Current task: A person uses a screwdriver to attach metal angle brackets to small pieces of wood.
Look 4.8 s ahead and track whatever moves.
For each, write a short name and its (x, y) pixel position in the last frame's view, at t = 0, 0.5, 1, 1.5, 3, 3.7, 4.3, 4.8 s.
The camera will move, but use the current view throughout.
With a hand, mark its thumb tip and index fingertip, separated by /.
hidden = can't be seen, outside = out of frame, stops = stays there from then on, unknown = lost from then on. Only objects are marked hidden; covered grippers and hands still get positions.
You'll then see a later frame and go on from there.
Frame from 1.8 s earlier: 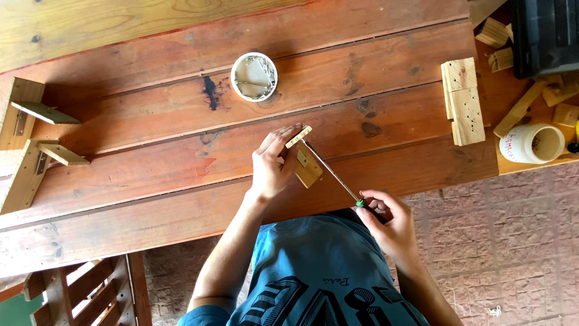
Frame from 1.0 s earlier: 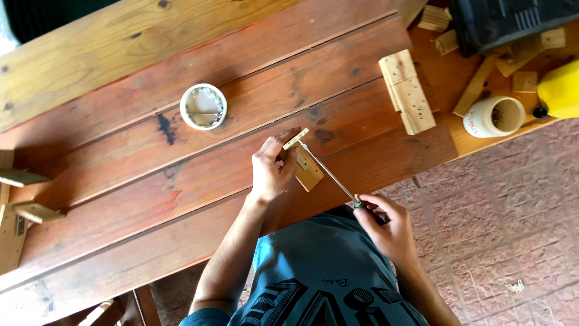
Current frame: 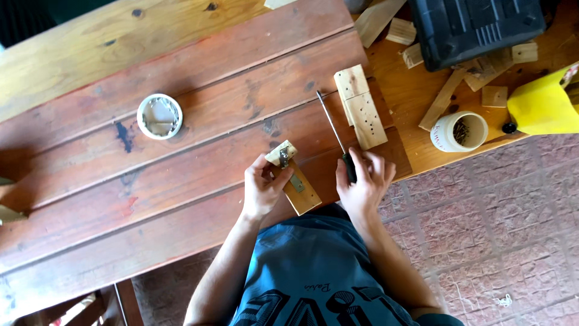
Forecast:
short wooden piece: (280, 153) (247, 175) (161, 189) (135, 187) (206, 175) (235, 168) (273, 184) hidden
long wooden piece: (300, 191) (273, 212) (195, 220) (172, 214) (218, 189) (232, 181) (224, 179) (227, 178)
metal angle bracket: (287, 166) (224, 182) (160, 199) (134, 200) (190, 189) (202, 188) (204, 187) (207, 185)
left hand: (292, 169)/(285, 158) (255, 189)/(246, 173) (166, 203)/(156, 186) (141, 200)/(132, 184) (194, 186)/(180, 168) (215, 184)/(198, 170) (249, 200)/(237, 174) (320, 165)/(312, 137)
right hand: (342, 160)/(349, 151) (239, 186)/(241, 181) (152, 202)/(156, 201) (149, 151)/(148, 151) (207, 178)/(207, 174) (239, 172)/(242, 168) (255, 182)/(262, 169) (322, 165)/(333, 152)

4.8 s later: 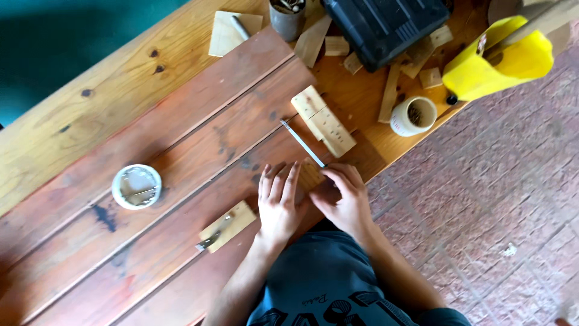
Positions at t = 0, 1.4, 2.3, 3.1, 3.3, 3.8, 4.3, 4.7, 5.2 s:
long wooden piece: (227, 226) (227, 226) (214, 239) (223, 235) (222, 233) (221, 223) (237, 217) (241, 211) (258, 196)
metal angle bracket: (210, 240) (210, 240) (204, 244) (213, 238) (212, 235) (217, 225) (231, 211) (237, 205) (257, 189)
left hand: (312, 186)/(298, 163) (322, 167)/(308, 153) (200, 284)/(202, 283) (217, 238)/(220, 231) (218, 235)/(217, 226) (241, 223)/(244, 223) (246, 220)/(244, 210) (248, 217)/(250, 210) (264, 203)/(253, 187)
right hand: (315, 185)/(320, 171) (327, 160)/(333, 144) (218, 251)/(209, 240) (215, 251)/(214, 237) (217, 244)/(215, 234) (228, 237)/(219, 223) (264, 232)/(265, 213) (302, 211)/(306, 198) (340, 179)/(345, 171)

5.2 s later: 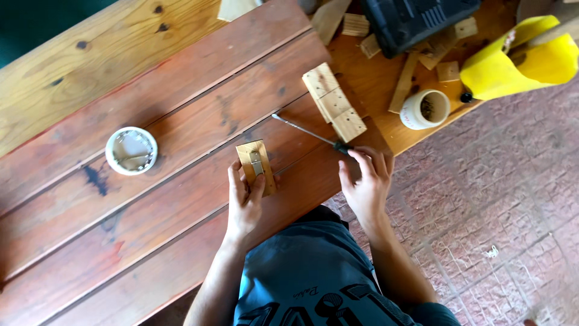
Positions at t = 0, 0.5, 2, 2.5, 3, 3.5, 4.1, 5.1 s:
screwdriver with black and green handle: (327, 141) (323, 143) (247, 196) stops
long wooden piece: (256, 168) (284, 148) (157, 196) (165, 189) (162, 188) (161, 190) stops
metal angle bracket: (256, 160) (285, 141) (156, 188) (168, 181) (169, 184) stops
left hand: (262, 175)/(252, 158) (285, 158)/(276, 140) (175, 202)/(159, 187) (180, 197)/(166, 184) (178, 198)/(164, 184) (176, 198)/(165, 186) (172, 199)/(164, 187) (170, 199)/(163, 186)
right hand: (343, 160)/(349, 152) (336, 159)/(346, 149) (256, 207)/(247, 197) (259, 206)/(253, 198) (260, 206)/(257, 196) (262, 207)/(256, 197) (264, 208)/(258, 200) (270, 199)/(263, 196)

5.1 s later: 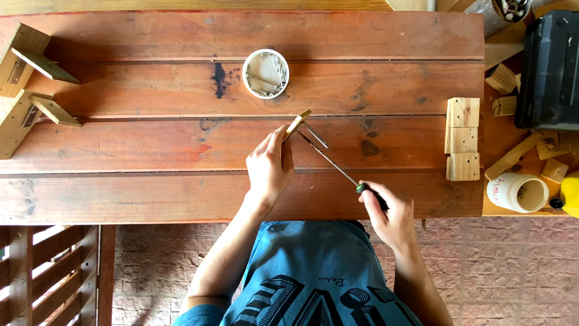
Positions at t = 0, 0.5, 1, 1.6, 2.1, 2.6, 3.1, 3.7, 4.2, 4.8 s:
screwdriver with black and green handle: (349, 178) (350, 176) (350, 176) (355, 175) (387, 195) (436, 172) (442, 171) (432, 169) stops
long wooden piece: (294, 127) (293, 125) (292, 125) (298, 123) (326, 122) (368, 140) (389, 151) (334, 168) (313, 168) (314, 161)
metal angle bracket: (307, 128) (306, 124) (307, 124) (312, 123) (339, 122) (378, 135) (397, 144) (348, 164) (326, 168) (328, 161)
left hand: (285, 141)/(289, 125) (286, 139)/(288, 124) (287, 138)/(287, 123) (291, 136)/(292, 121) (321, 136)/(321, 122) (363, 151)/(367, 144) (392, 160)/(394, 154) (338, 178)/(339, 173) (309, 182)/(310, 168) (313, 175)/(315, 157)
right hand: (368, 193)/(360, 186) (364, 191)/(362, 182) (364, 189)/(362, 181) (367, 189)/(370, 181) (401, 210)/(407, 203) (441, 187)/(453, 185) (450, 186)/(460, 183) (342, 172)/(349, 164) (320, 174)/(322, 173) (323, 168)/(325, 165)

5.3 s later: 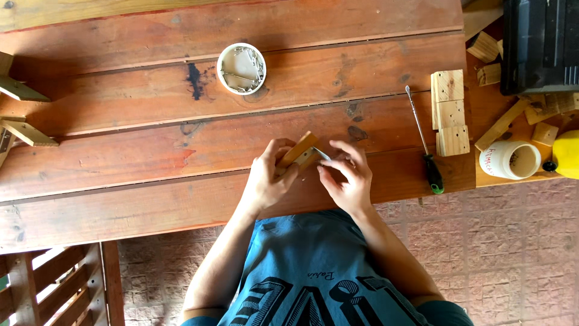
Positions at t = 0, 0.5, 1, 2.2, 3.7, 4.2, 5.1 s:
long wooden piece: (299, 152) (309, 157) (307, 158) (301, 158) (294, 154) stops
metal angle bracket: (316, 152) (326, 157) (322, 155) (318, 154) (298, 145) (298, 145) (309, 147)
left hand: (298, 167)/(295, 143) (304, 164)/(309, 146) (299, 163)/(303, 147) (294, 165)/(299, 162) (253, 116)/(251, 113) (243, 112)/(243, 109) (260, 122)/(259, 119)
right hand: (322, 165)/(323, 163) (328, 170)/(329, 168) (322, 173)/(323, 172) (336, 171)/(336, 169) (252, 68)/(249, 71) (251, 68)/(247, 71) (320, 148)/(321, 139)

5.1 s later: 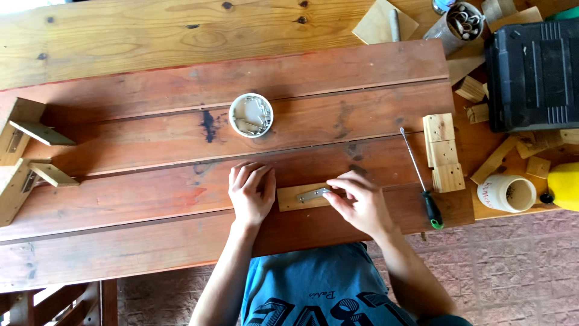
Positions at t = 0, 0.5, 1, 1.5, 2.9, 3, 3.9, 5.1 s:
long wooden piece: (303, 197) (309, 197) (310, 198) (306, 197) (326, 200) (336, 201) (471, 159) (459, 146)
metal angle bracket: (318, 193) (322, 193) (316, 176) (302, 147) (306, 150) stops
left hand: (271, 169)/(271, 167) (297, 189)/(295, 185) (302, 194)/(299, 188) (288, 163)/(289, 160) (311, 215)/(299, 188) (322, 212)/(311, 187) (400, 208)/(401, 192) (393, 201)/(393, 195)
right hand: (328, 194)/(328, 185) (329, 196)/(328, 190) (336, 171)/(329, 169) (322, 158)/(318, 157) (342, 213)/(343, 192) (353, 215)/(355, 195) (462, 188)/(488, 186) (445, 168)/(472, 162)

